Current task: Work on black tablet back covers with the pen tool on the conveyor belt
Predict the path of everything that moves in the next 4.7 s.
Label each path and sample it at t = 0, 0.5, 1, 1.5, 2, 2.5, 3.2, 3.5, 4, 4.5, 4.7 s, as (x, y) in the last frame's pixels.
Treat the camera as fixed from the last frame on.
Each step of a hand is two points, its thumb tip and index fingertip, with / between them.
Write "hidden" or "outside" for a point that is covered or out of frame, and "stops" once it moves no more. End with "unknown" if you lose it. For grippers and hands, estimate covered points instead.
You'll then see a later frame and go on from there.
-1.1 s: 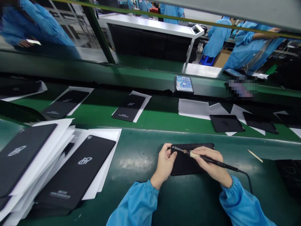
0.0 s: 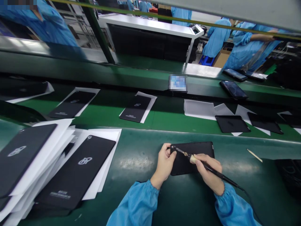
corded soldering pen: (206, 166) (212, 164) (207, 129) (177, 114) (141, 117) (147, 117) (221, 130) (221, 140) (231, 145) (208, 163) (206, 162)
black tablet back cover: (191, 158) (191, 159) (197, 142) (199, 120) (210, 119) stops
black tablet back cover: (135, 108) (135, 108) (135, 108) (135, 108) (138, 110) (146, 111) (187, 139) (196, 155) (199, 157) (191, 158) (190, 158)
left hand: (179, 152)/(174, 149) (179, 151)/(174, 149) (183, 153)/(178, 148) (178, 152)/(178, 152) (160, 150)/(162, 149) (164, 152)/(167, 150) (162, 141)/(157, 135) (174, 144)/(171, 140) (178, 148)/(171, 143) (179, 151)/(175, 148) (179, 151)/(175, 148)
right hand: (197, 161)/(193, 159) (204, 160)/(201, 152) (204, 129)/(198, 128) (173, 116)/(168, 115) (133, 120)/(139, 114) (143, 120)/(144, 119) (214, 125)/(210, 126) (215, 138)/(208, 134) (225, 138)/(218, 134) (197, 160)/(195, 159) (195, 159)/(193, 158)

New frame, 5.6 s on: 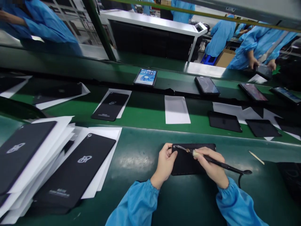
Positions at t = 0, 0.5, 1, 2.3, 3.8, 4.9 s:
corded soldering pen: (208, 158) (207, 154) (207, 156) (208, 164) (205, 161) (210, 114)
black tablet back cover: (192, 159) (192, 160) (193, 161) (193, 159) (193, 160) (198, 119)
left hand: (180, 151)/(176, 149) (180, 152)/(177, 149) (180, 152)/(177, 149) (180, 152)/(177, 149) (180, 152)/(176, 149) (184, 156)/(183, 151)
right hand: (197, 155)/(195, 154) (196, 151)/(194, 151) (195, 154)/(193, 154) (198, 158)/(195, 157) (194, 158)/(191, 157) (204, 109)/(201, 103)

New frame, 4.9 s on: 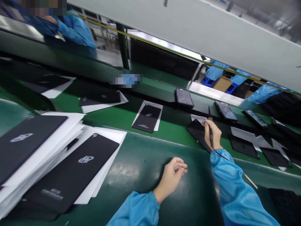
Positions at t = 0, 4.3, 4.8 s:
corded soldering pen: (211, 131) hidden (211, 174)
black tablet back cover: (199, 134) hidden (240, 140)
black tablet back cover: (147, 118) hidden (194, 174)

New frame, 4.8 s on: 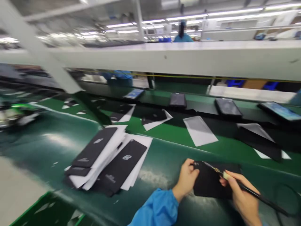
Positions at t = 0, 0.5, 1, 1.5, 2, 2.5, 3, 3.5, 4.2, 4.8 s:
corded soldering pen: (238, 183) (235, 188) (233, 191) (233, 188) (238, 182) (234, 176) (235, 176) (234, 183) (238, 189) (235, 193)
black tablet back cover: (216, 180) (218, 181) (219, 184) stops
right hand: (229, 178)/(227, 173) (224, 182)/(221, 180) (220, 185)/(216, 181) (221, 182)/(217, 179) (225, 176)/(221, 174) (220, 171)/(217, 170) (221, 171)/(218, 171) (221, 177)/(218, 176) (225, 183)/(222, 179) (226, 185)/(221, 180)

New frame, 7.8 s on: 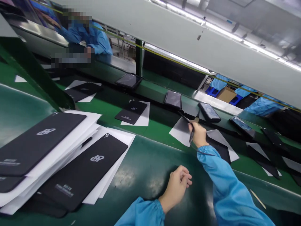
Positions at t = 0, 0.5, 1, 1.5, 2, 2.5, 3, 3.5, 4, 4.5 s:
corded soldering pen: (194, 127) (238, 158) (251, 178) (251, 181) (257, 189) (234, 182) (219, 193) (214, 190) stops
black tablet back cover: (190, 119) (212, 157) (249, 186) (240, 180) (211, 167) (217, 176) (215, 174) stops
left hand: (189, 177)/(189, 176) (182, 164)/(178, 154) (182, 176)/(190, 171) (184, 175)/(187, 172) (186, 171)/(182, 157) (188, 170)/(185, 165) (189, 173)/(183, 167) stops
right hand: (190, 124)/(190, 123) (229, 153)/(230, 152) (237, 172)/(242, 171) (237, 175)/(243, 174) (250, 183)/(247, 170) (229, 177)/(225, 175) (207, 186)/(206, 183) (204, 185)/(203, 182) stops

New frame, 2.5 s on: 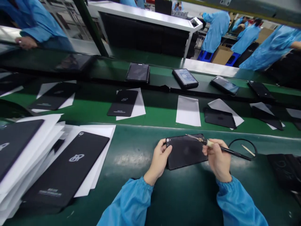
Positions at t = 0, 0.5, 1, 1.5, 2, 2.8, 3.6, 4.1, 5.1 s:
corded soldering pen: (219, 147) (205, 159) (200, 158) (199, 159) (200, 157) (201, 149) (202, 154) (199, 154) (199, 159)
right hand: (214, 143)/(211, 142) (194, 156)/(191, 154) (191, 156)/(189, 153) (191, 156)/(188, 154) (191, 155)/(188, 153) (191, 147)/(188, 146) (191, 151)/(188, 150) (190, 152)/(187, 150) (191, 154)/(188, 153)

